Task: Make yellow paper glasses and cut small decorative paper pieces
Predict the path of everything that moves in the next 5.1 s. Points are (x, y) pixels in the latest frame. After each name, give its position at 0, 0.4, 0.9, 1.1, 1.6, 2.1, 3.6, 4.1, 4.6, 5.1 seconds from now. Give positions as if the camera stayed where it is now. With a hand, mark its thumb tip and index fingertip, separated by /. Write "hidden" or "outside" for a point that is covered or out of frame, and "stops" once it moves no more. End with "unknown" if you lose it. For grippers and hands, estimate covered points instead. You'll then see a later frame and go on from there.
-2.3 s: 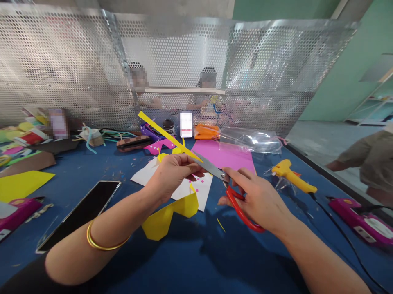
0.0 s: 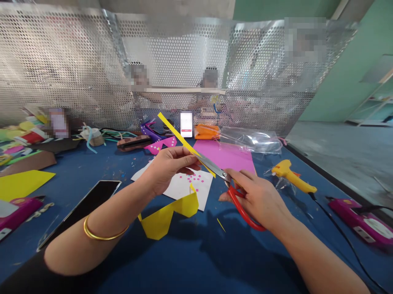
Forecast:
long yellow paper strip: (187, 145) (181, 143) (184, 147) (184, 147) (189, 146) (189, 147) (193, 151) (196, 154) stops

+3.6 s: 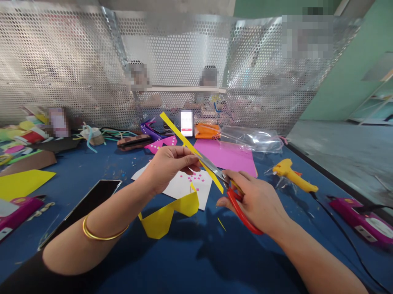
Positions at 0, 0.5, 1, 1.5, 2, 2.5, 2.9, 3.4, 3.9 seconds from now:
long yellow paper strip: (193, 150) (196, 153) (198, 155) (198, 154) (202, 158) (201, 159) (203, 160) (203, 161) (207, 165)

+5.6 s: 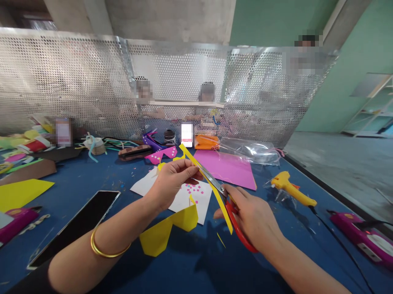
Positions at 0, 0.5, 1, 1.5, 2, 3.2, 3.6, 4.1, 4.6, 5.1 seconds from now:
red and yellow handled scissors: (225, 195) (224, 197) (225, 197) (225, 197) (225, 197) (244, 180) (248, 175) (237, 188) (238, 187) (251, 190)
long yellow paper strip: (212, 184) (211, 184) (214, 190) (214, 191) (217, 196) (217, 191) (221, 197) (230, 210) (226, 201) (223, 188)
left hand: (200, 167)/(199, 173) (200, 168)/(199, 171) (203, 171)/(201, 177) (198, 165)/(198, 170) (200, 168)/(200, 174) (201, 168)/(201, 175) (203, 171)/(203, 179) (214, 187)/(213, 192) (207, 173)/(205, 182) (196, 168)/(201, 175)
right hand: (225, 204)/(221, 187) (221, 203)/(219, 189) (215, 205)/(221, 190) (218, 203)/(222, 189) (215, 206)/(222, 189) (231, 184)/(236, 184) (235, 179)/(235, 175) (223, 203)/(219, 189) (225, 203)/(220, 187) (232, 197)/(229, 180)

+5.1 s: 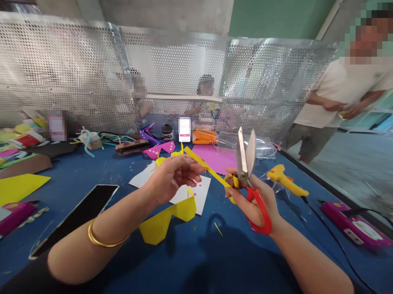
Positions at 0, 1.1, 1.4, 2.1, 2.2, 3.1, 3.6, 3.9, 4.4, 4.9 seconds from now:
red and yellow handled scissors: (247, 181) (235, 182) (233, 181) (236, 179) (235, 180) (228, 184) (225, 186) stops
long yellow paper strip: (220, 180) (199, 165) (194, 162) (208, 176) (206, 173) (182, 149) stops
left hand: (194, 161)/(199, 167) (210, 170)/(203, 176) (210, 171)/(202, 177) (221, 188)/(215, 191) (220, 190)/(217, 191) (202, 164)/(196, 164) (200, 166)/(195, 160) stops
right hand: (229, 188)/(226, 172) (218, 199)/(218, 179) (218, 199)/(217, 182) (221, 193)/(218, 178) (220, 193)/(218, 178) (217, 197)/(221, 172) (218, 195)/(222, 176) (218, 196)/(222, 175) (218, 197)/(220, 178) (218, 196)/(220, 178)

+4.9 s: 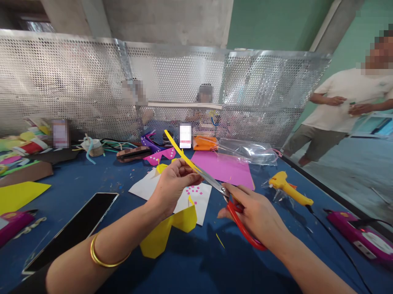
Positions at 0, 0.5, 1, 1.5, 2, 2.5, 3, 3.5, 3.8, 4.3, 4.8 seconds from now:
red and yellow handled scissors: (227, 196) (228, 195) (227, 194) (230, 191) (232, 185) (233, 153) (233, 160) (241, 158) (246, 156) (230, 170) (231, 173)
long yellow paper strip: (183, 157) (187, 159) (179, 152) (188, 149) (194, 147) (193, 147) (197, 155) (198, 153) (204, 153) (215, 180) (180, 190)
left hand: (203, 174)/(196, 167) (202, 170)/(196, 169) (200, 171)/(197, 173) (207, 167)/(203, 168) (210, 160)/(204, 163) (208, 156)/(206, 162) (207, 155)/(207, 161) (196, 145)/(198, 152) (183, 141)/(180, 134) (213, 176)/(213, 184) (186, 201)/(179, 199)
right hand: (219, 206)/(221, 186) (220, 205)/(222, 186) (218, 209)/(223, 184) (220, 202)/(225, 185) (223, 191)/(227, 181) (218, 163)/(220, 155) (218, 168)/(219, 159) (227, 165)/(227, 154) (230, 161)/(230, 154) (214, 179)/(214, 165) (218, 177)/(222, 171)

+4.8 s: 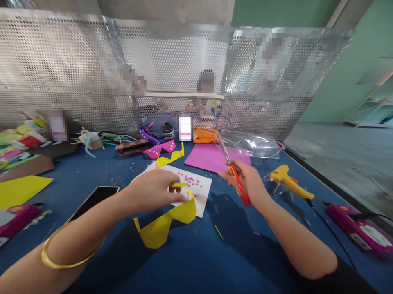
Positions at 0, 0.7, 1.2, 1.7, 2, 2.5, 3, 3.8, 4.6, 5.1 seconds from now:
red and yellow handled scissors: (232, 167) (227, 168) (222, 172) (224, 170) (199, 155) (191, 165) (190, 166) (200, 188) (197, 194) (197, 195)
long yellow paper strip: (179, 185) (202, 204) (172, 169) (167, 173) (176, 179) (180, 179) (179, 182) (139, 221) (140, 224) (138, 226)
left hand: (185, 196)/(178, 194) (195, 203)/(196, 204) (176, 172)/(176, 165) (178, 173)/(167, 178) (178, 169)/(166, 183) (180, 170)/(172, 183) (177, 181)/(180, 187) (161, 179)/(162, 184) (164, 183)/(164, 186) (164, 185)/(165, 188)
right hand: (218, 172)/(222, 165) (223, 175)/(225, 170) (224, 175)/(222, 172) (214, 176)/(217, 169) (192, 167)/(193, 161) (181, 177)/(182, 168) (180, 177)/(181, 168) (194, 202)/(191, 185) (198, 203)/(188, 195) (196, 204)/(188, 198)

